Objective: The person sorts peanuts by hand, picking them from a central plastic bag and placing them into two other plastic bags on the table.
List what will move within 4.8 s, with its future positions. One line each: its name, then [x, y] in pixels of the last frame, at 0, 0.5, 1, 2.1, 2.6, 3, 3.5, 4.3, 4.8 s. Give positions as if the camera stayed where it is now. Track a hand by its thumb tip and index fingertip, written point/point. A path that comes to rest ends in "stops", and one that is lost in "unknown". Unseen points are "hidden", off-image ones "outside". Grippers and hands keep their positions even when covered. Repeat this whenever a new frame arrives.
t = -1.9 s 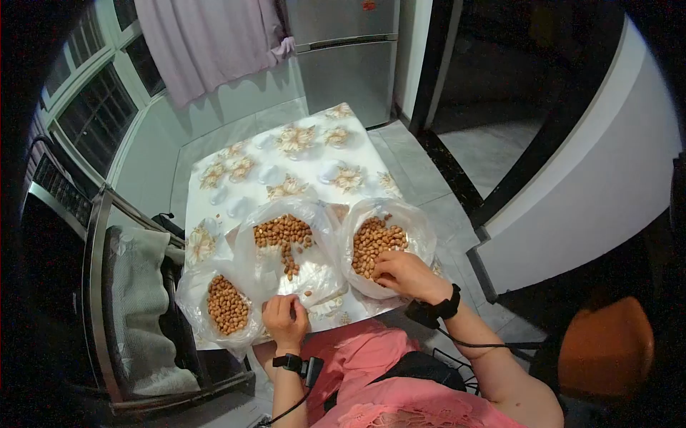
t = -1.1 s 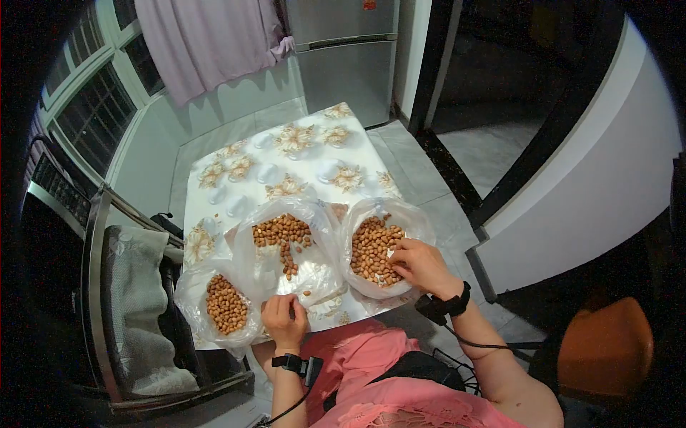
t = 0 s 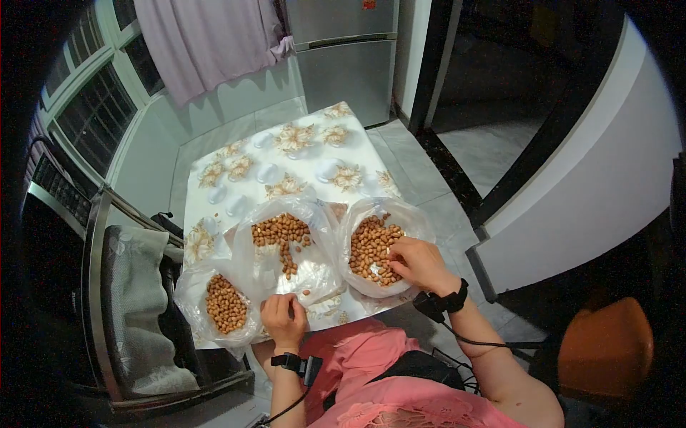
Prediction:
right hand: [393, 264]/[395, 259] [392, 272]/[391, 265] [385, 275]/[384, 266] [379, 271]/[378, 264] [407, 258]/[408, 253] [390, 262]/[392, 255] [400, 261]/[400, 254] [376, 272]/[378, 262] [392, 297]/[385, 287]

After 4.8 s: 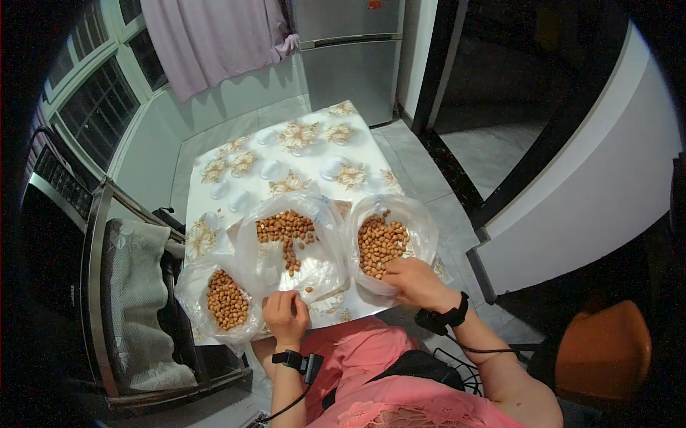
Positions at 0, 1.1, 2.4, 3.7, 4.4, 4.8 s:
right hand: [395, 295]/[388, 285] [376, 264]/[367, 254] [373, 279]/[369, 272] [390, 269]/[388, 259] [373, 272]/[373, 266] [374, 269]/[373, 263]

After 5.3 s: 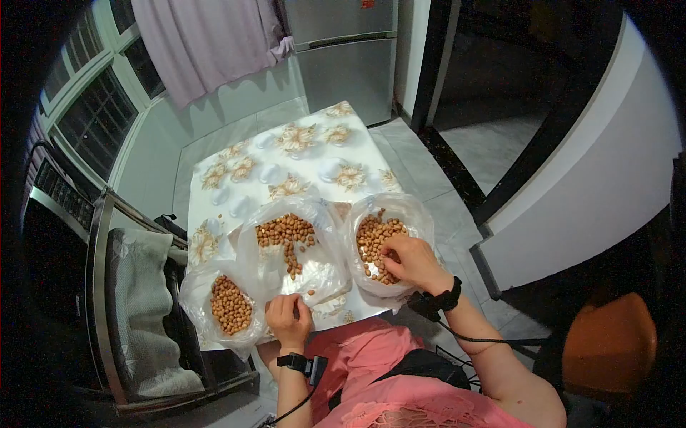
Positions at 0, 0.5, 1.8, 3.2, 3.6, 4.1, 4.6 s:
right hand: [385, 260]/[388, 253] [402, 252]/[403, 246] [399, 255]/[398, 248] [369, 277]/[363, 268] [377, 272]/[373, 265] [398, 268]/[398, 261] [392, 264]/[390, 254]

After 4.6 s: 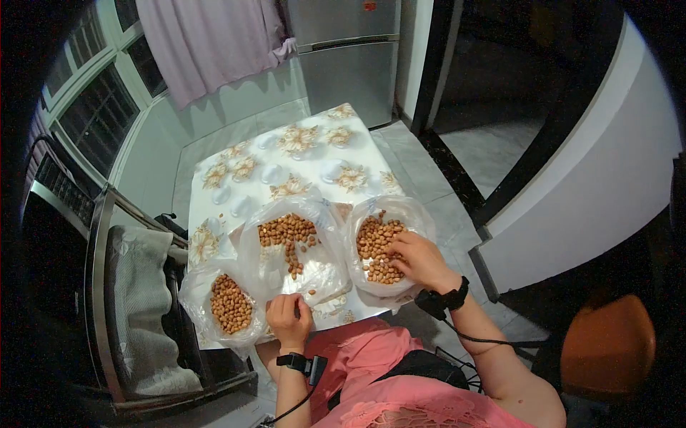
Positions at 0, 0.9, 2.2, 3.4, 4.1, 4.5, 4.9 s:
right hand: [393, 265]/[391, 255] [388, 270]/[381, 255] [385, 271]/[379, 261] [318, 311]/[314, 305] [308, 303]/[302, 294] [313, 299]/[311, 286] [314, 296]/[315, 289]

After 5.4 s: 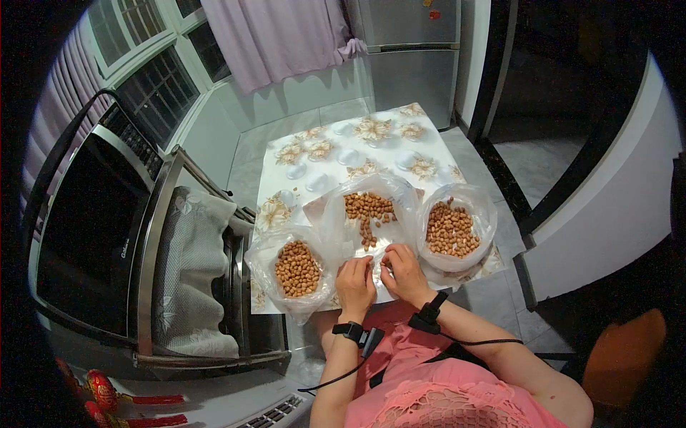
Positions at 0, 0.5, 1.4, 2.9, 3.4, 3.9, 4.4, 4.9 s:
pale peanut piece: hidden [369, 299] [332, 362] hidden hidden hidden hidden hidden
light brown peanut: hidden hidden hidden hidden [361, 296] [364, 308] [359, 310] [369, 313]
left hand: [369, 269]/[370, 259] [366, 299]/[365, 290] [297, 353]/[331, 335] [366, 246]/[361, 243] [355, 294]/[363, 292] [359, 305]/[359, 306] [350, 309]/[357, 308] [360, 312]/[366, 315]
right hand: [384, 268]/[387, 261] [384, 269]/[387, 263] [385, 270]/[386, 264] [384, 271]/[386, 264] [384, 272]/[386, 265] [383, 272]/[385, 266] [384, 272]/[385, 265] [380, 319]/[370, 307]

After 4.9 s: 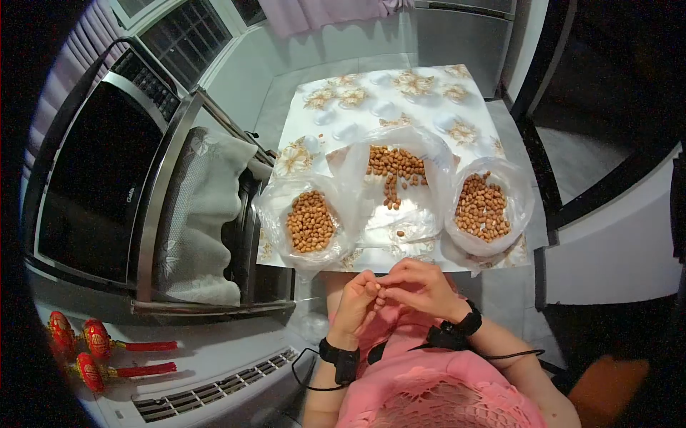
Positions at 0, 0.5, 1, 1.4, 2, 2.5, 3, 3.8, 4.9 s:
brown peanut: [400, 233] [400, 233] [400, 233] [400, 233] [399, 234] [390, 255] [378, 273] [381, 274] hidden
left hand: [368, 283]/[374, 287] [373, 282]/[374, 292] [374, 282]/[378, 289] [339, 262]/[345, 262] [304, 243]/[315, 231] [371, 264]/[382, 259] [376, 272]/[381, 272] [377, 274]/[378, 271] [338, 258]/[344, 253]
right hand: [388, 295]/[379, 280] [386, 291]/[384, 284] [386, 289]/[382, 283] [394, 281]/[389, 275] [409, 246]/[406, 235] [391, 258]/[392, 251] [383, 279]/[380, 269] [385, 279]/[386, 271] [395, 230]/[391, 215]

